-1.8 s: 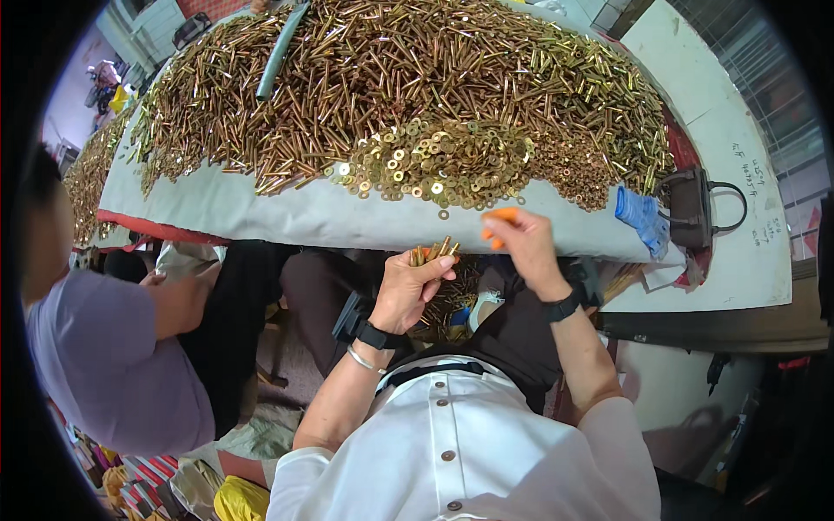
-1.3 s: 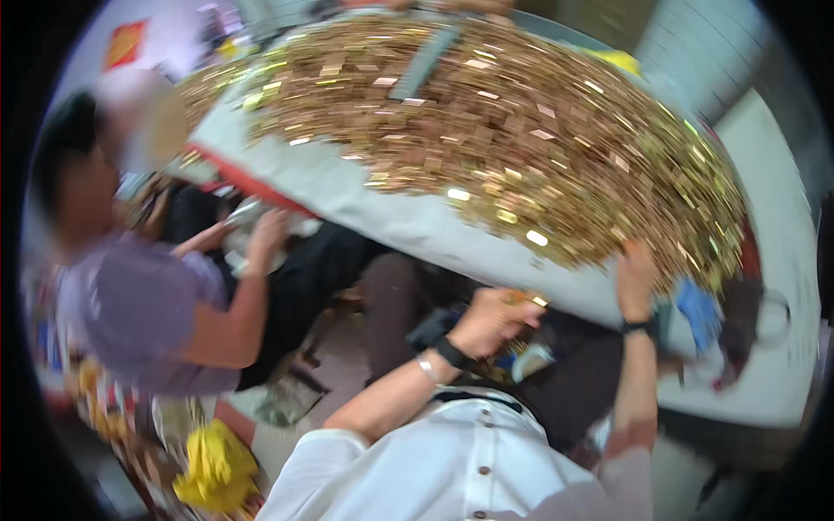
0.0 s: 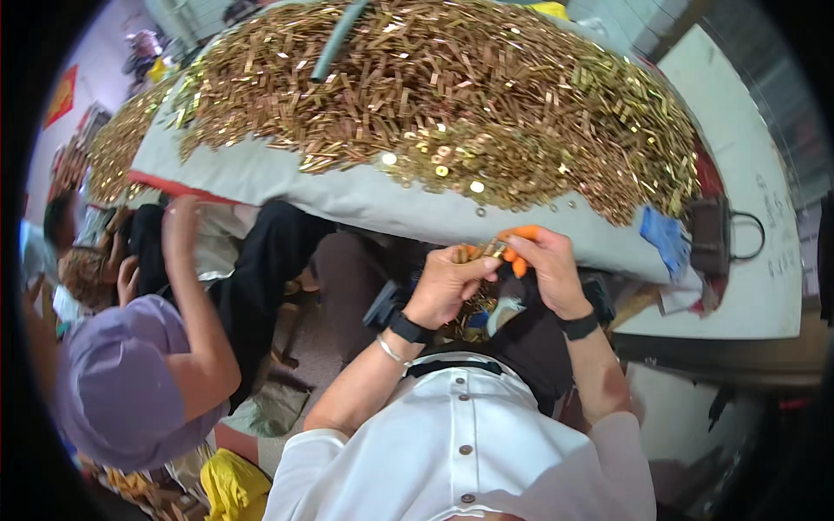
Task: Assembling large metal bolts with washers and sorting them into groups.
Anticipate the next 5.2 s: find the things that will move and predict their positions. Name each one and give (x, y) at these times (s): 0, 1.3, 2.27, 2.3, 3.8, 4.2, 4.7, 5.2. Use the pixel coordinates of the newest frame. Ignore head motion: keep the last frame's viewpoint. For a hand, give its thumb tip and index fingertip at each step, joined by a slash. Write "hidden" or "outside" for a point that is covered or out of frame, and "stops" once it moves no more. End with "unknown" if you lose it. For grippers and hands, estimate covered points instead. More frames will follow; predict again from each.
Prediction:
bunch of brass bolts: (474, 253) (481, 253) (474, 255) (474, 254) (467, 248) (460, 251) (446, 255) (447, 257)
brass bolt with washer and nut: (494, 249) (499, 254) (496, 258) (496, 257) (489, 252) (483, 259) (469, 261) (471, 265)
left hand: (492, 259)/(493, 258) (495, 259)/(494, 258) (497, 266)/(495, 257) (496, 266)/(494, 257) (489, 263)/(487, 253) (477, 263)/(478, 258) (468, 268)/(466, 257) (467, 267)/(466, 262)
right hand: (514, 240)/(503, 236) (560, 226)/(558, 229) (512, 254)/(506, 248) (510, 253)/(505, 248) (503, 248)/(501, 248) (498, 253)/(492, 251) (478, 249)/(482, 258) (480, 255)/(482, 271)

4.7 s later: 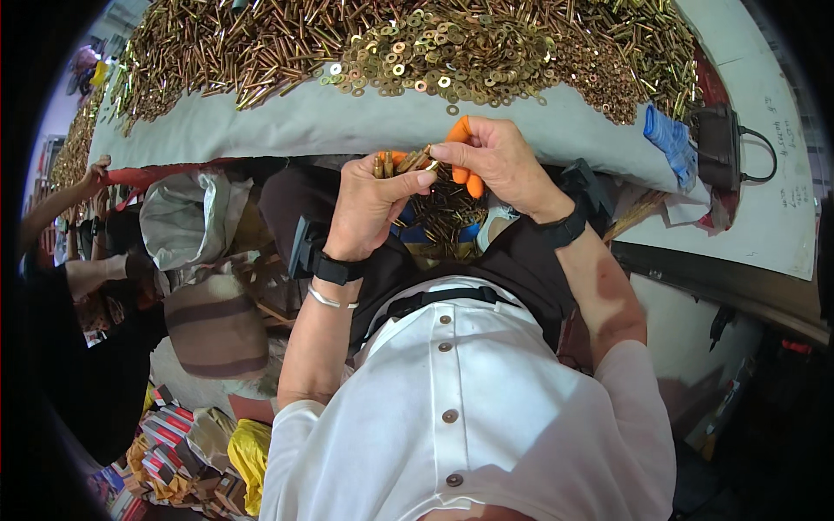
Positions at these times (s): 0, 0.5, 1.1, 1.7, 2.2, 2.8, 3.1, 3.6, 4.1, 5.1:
bunch of brass bolts: (399, 164) (401, 167) (403, 170) (385, 172) (369, 177) (329, 183) (255, 177) (242, 189) (237, 197) (218, 215)
brass bolt with washer and nut: (429, 167) (433, 171) (433, 173) (420, 170) (400, 174) (389, 180) hidden hidden hidden hidden
left hand: (429, 175)/(425, 162) (427, 174)/(426, 168) (433, 177)/(429, 173) (413, 176)/(411, 171) (396, 178)/(394, 177) (348, 179)/(353, 178) (273, 168)/(282, 164) (255, 175)/(273, 183) (261, 184)/(264, 193) (231, 212)/(235, 217)
right hand: (436, 150)/(446, 160) (442, 157)/(449, 176) (450, 138)/(456, 165) (465, 131)/(441, 130) (435, 135)/(417, 130) (408, 167)/(403, 167) (428, 196)/(434, 193) (430, 182)/(430, 176) (430, 175)/(432, 170) (389, 247)/(392, 241)

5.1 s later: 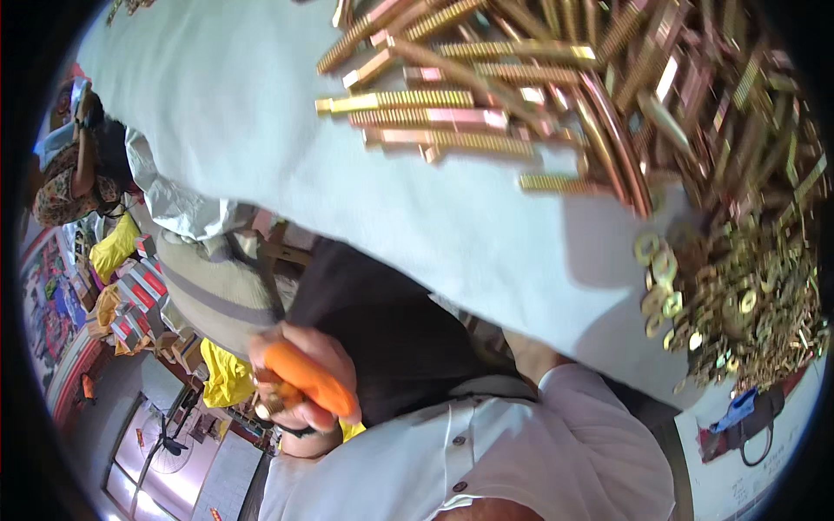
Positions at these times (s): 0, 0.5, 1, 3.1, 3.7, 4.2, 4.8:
bunch of brass bolts: (276, 395) (294, 360) (316, 322) (630, 406) (633, 400) (650, 399) (645, 404)
brass bolt with washer and nut: hidden hidden hidden (646, 406) (650, 401) (666, 401) (656, 411)
left hand: (313, 422)/(313, 396) (302, 389)/(325, 366) (350, 343)/(367, 297) (636, 418)/(636, 407) (641, 412)/(640, 400) (656, 412)/(654, 401) (651, 417)/(649, 408)
right hand: (462, 234)/(467, 227) (458, 217)/(460, 206) (500, 334)/(504, 330) (715, 366)/(725, 363) (727, 358)/(725, 363) (680, 409)/(684, 410) (672, 419)/(674, 405)

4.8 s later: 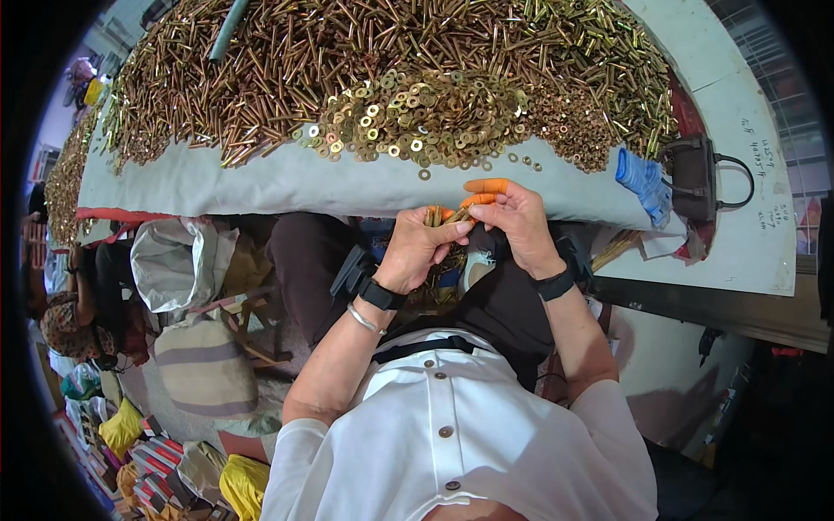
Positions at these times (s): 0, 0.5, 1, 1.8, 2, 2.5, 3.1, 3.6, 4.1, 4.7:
bunch of brass bolts: (443, 216) (442, 214) (439, 217) (440, 213) (435, 215) (433, 223) (429, 230) (430, 233) (434, 237) (424, 229)
brass bolt with washer and nut: (460, 214) (462, 209) (456, 212) (464, 209) (462, 208) (457, 221) (453, 230) (453, 233) (458, 235) (448, 226)
left hand: (466, 221)/(462, 221) (462, 220)/(463, 220) (460, 219)/(463, 221) (463, 222)/(461, 221) (459, 224)/(457, 221) (458, 232)/(456, 229) (455, 241)/(452, 239) (453, 241)/(448, 243) (456, 251)/(452, 249) (447, 235)/(447, 233)
right hand: (476, 203)/(472, 198) (514, 162)/(522, 163) (471, 207)/(467, 197) (520, 166)/(523, 156) (480, 196)/(474, 182) (471, 213)/(464, 204) (463, 213)/(463, 218) (459, 215)/(465, 227) (458, 216)/(469, 233) (509, 198)/(481, 196)

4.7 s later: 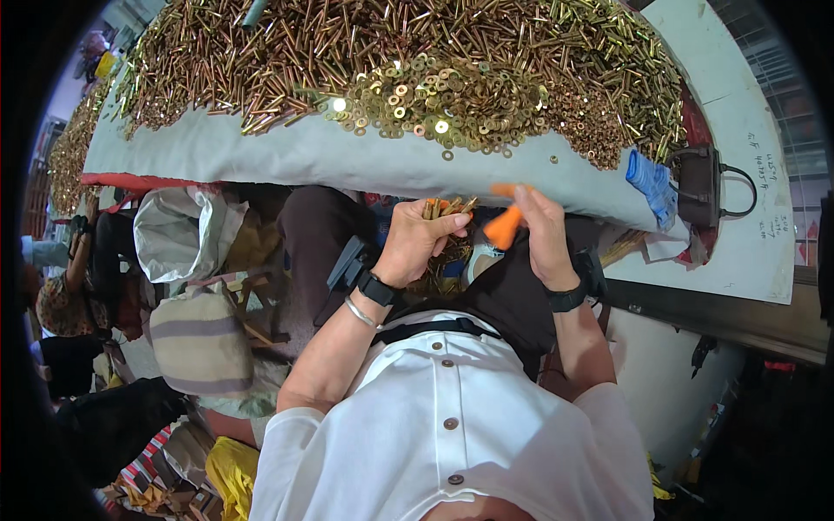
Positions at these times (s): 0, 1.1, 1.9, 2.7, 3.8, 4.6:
left hand: (467, 215)/(465, 213) (470, 219)/(470, 219) (477, 214)/(480, 214) (474, 207)/(479, 210) (482, 218)/(483, 225) (466, 205)/(468, 208)
right hand: (530, 182)/(501, 180) (503, 193)/(503, 200) (520, 173)/(521, 166) (480, 192)/(480, 184) (483, 201)/(481, 202) (497, 179)/(492, 171)

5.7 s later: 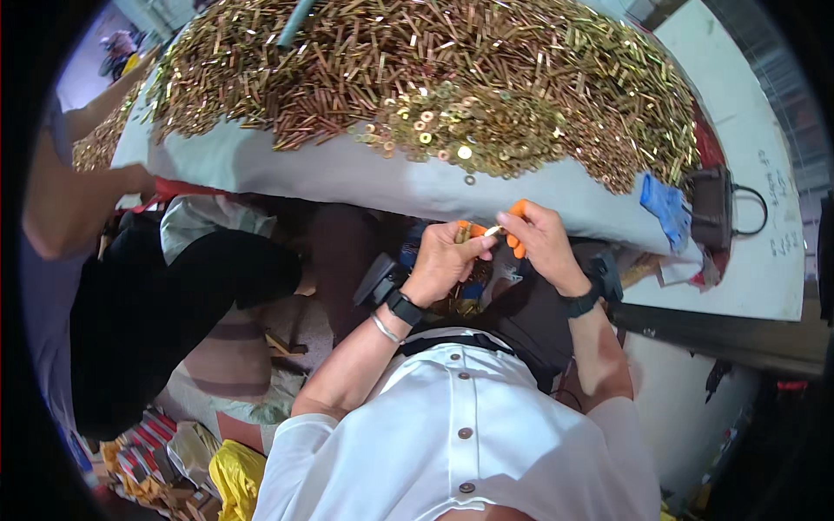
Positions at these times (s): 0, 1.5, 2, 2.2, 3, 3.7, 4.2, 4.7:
bunch of brass bolts: (465, 234) (460, 228) (467, 236) (461, 235) (460, 222) (472, 220) (481, 227) (474, 218)
brass bolt with washer and nut: (493, 231) (489, 224) (498, 240) (503, 256) hidden hidden hidden hidden
left hand: (491, 239)/(490, 242) (485, 229)/(485, 233) (495, 240)/(497, 243) (486, 239)/(486, 239) (459, 230)/(467, 232) (469, 227)/(475, 229) (478, 236)/(483, 238) (472, 226)/(479, 227)
right hand: (503, 215)/(506, 227) (537, 212)/(519, 192) (508, 229)/(504, 228) (506, 239)/(512, 236) (479, 191)/(485, 188) (493, 212)/(491, 206) (507, 207)/(508, 212) (518, 185)/(525, 191)

